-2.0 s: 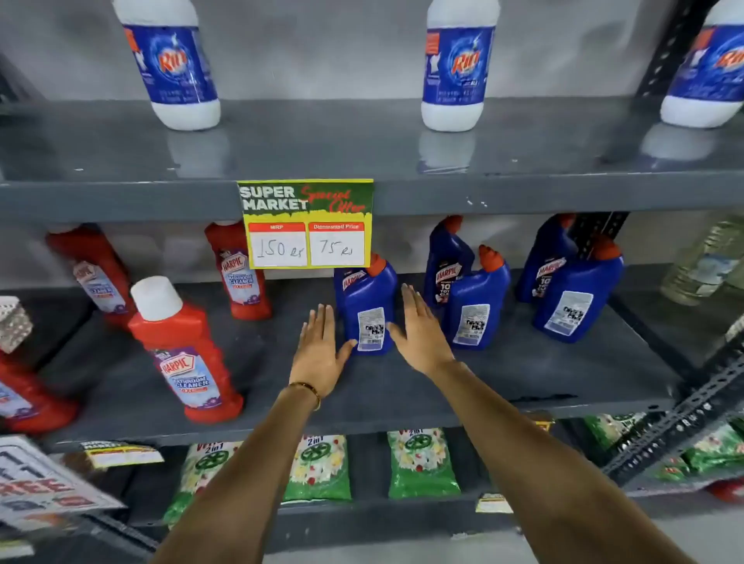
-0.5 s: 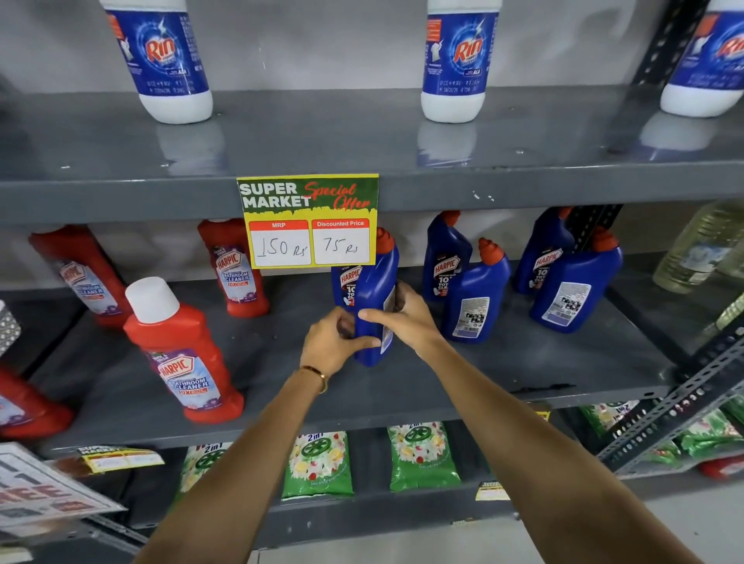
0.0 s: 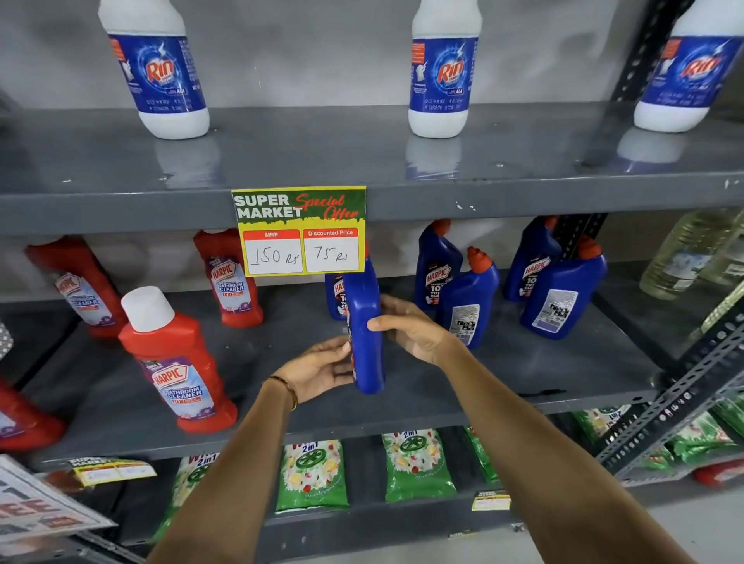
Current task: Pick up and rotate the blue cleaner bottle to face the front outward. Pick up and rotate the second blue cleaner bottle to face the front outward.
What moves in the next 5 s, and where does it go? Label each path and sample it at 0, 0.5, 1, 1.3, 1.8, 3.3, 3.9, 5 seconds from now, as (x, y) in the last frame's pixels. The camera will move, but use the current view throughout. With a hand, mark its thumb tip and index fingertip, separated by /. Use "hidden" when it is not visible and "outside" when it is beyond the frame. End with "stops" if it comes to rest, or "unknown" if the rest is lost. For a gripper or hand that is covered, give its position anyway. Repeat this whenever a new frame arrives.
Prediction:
blue Harpic cleaner bottle: (365, 326) (350, 316) stops
blue Harpic cleaner bottle: (468, 302) (468, 302) (468, 302) (468, 302) (468, 302) (474, 279) (492, 294) (461, 306)
left hand: (357, 345)/(367, 341) (355, 342)/(329, 330) (361, 354)/(332, 341) (359, 358)/(329, 351) (421, 356)/(395, 356) (487, 308)/(456, 303) (498, 322)/(487, 320) (484, 338)/(439, 330)
right hand: (365, 327)/(354, 301) (369, 312)/(363, 289) (374, 323)/(369, 300) (383, 325)/(394, 307) (479, 335)/(494, 331) (469, 301)/(468, 273) (493, 298)/(477, 282) (490, 305)/(475, 285)

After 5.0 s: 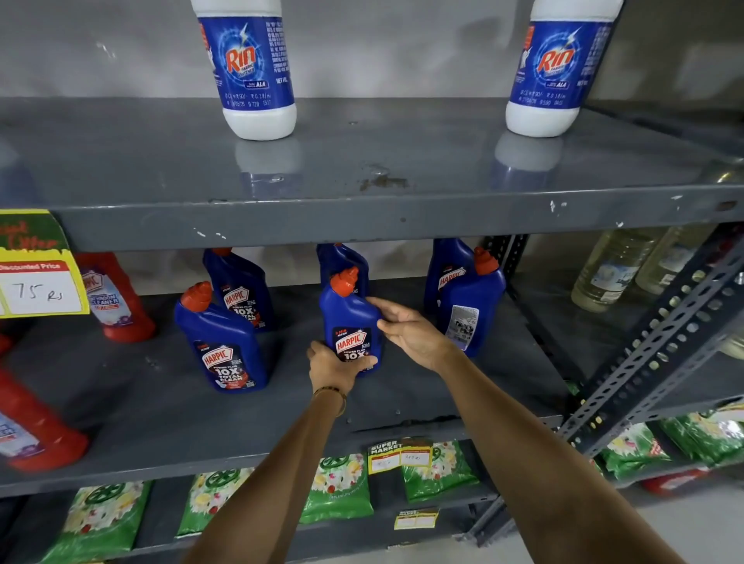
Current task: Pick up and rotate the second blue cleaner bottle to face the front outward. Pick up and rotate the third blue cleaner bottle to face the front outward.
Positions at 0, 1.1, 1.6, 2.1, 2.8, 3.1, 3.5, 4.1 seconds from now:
blue Harpic cleaner bottle: (471, 305) (471, 305) (469, 301) (480, 292) (493, 307) (483, 302) (477, 308) (472, 309)
left hand: (376, 359)/(333, 349) (462, 337)/(435, 313) (468, 340)/(450, 312) (485, 324)/(454, 318) (474, 333)/(480, 334) (478, 336)/(460, 321) (478, 344)/(447, 331) (467, 352)/(447, 340)
right hand: (378, 325)/(368, 301) (471, 329)/(482, 313) (478, 318)/(478, 304) (464, 307)/(473, 276) (501, 304)/(487, 292) (504, 297)/(496, 290) (502, 306)/(490, 292) (489, 348)/(478, 327)

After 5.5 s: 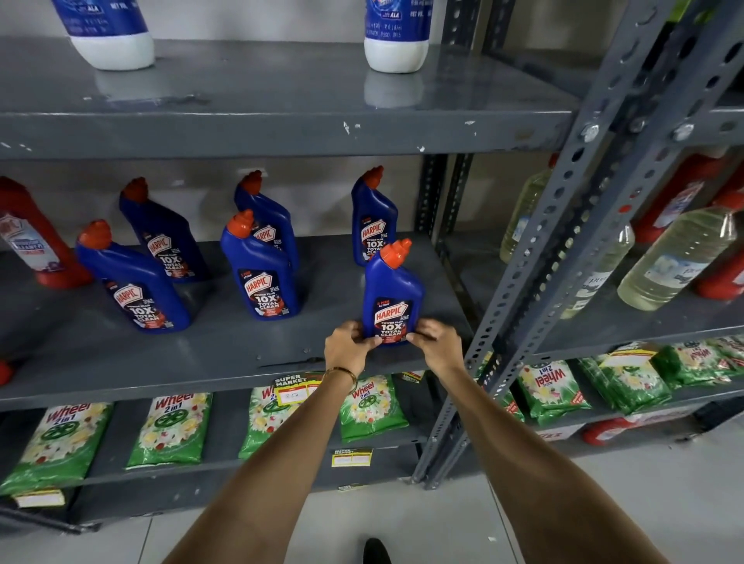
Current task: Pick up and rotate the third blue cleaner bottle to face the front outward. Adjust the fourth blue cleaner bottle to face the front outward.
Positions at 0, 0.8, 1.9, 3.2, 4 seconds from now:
blue Harpic cleaner bottle: (260, 270) (260, 270) (260, 270) (254, 297) (248, 310)
left hand: (383, 338)/(368, 329) (377, 349)/(362, 330) (240, 338)/(229, 324) (248, 340)/(242, 325) (243, 357)/(238, 338)
right hand: (407, 337)/(413, 324) (411, 348)/(418, 327) (284, 335)/(305, 320) (284, 335)/(289, 324) (281, 350)/(284, 337)

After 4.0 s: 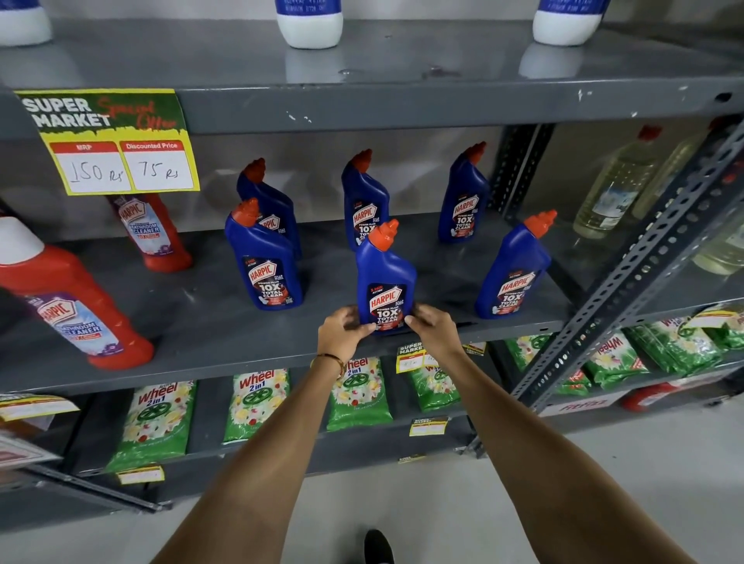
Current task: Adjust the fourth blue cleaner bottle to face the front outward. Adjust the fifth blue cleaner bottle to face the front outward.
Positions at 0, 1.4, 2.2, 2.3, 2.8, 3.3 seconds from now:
blue Harpic cleaner bottle: (264, 261) (264, 261) (265, 270) (263, 277) (259, 292) (259, 294)
left hand: (376, 326)/(362, 310) (248, 311)/(239, 303) (261, 314)/(248, 301) (259, 319)/(248, 308) (254, 337)/(243, 320) (254, 339)/(243, 325)
right hand: (407, 319)/(404, 307) (292, 305)/(316, 288) (288, 312)/(308, 292) (287, 318)/(308, 298) (287, 332)/(311, 311) (285, 335)/(301, 314)

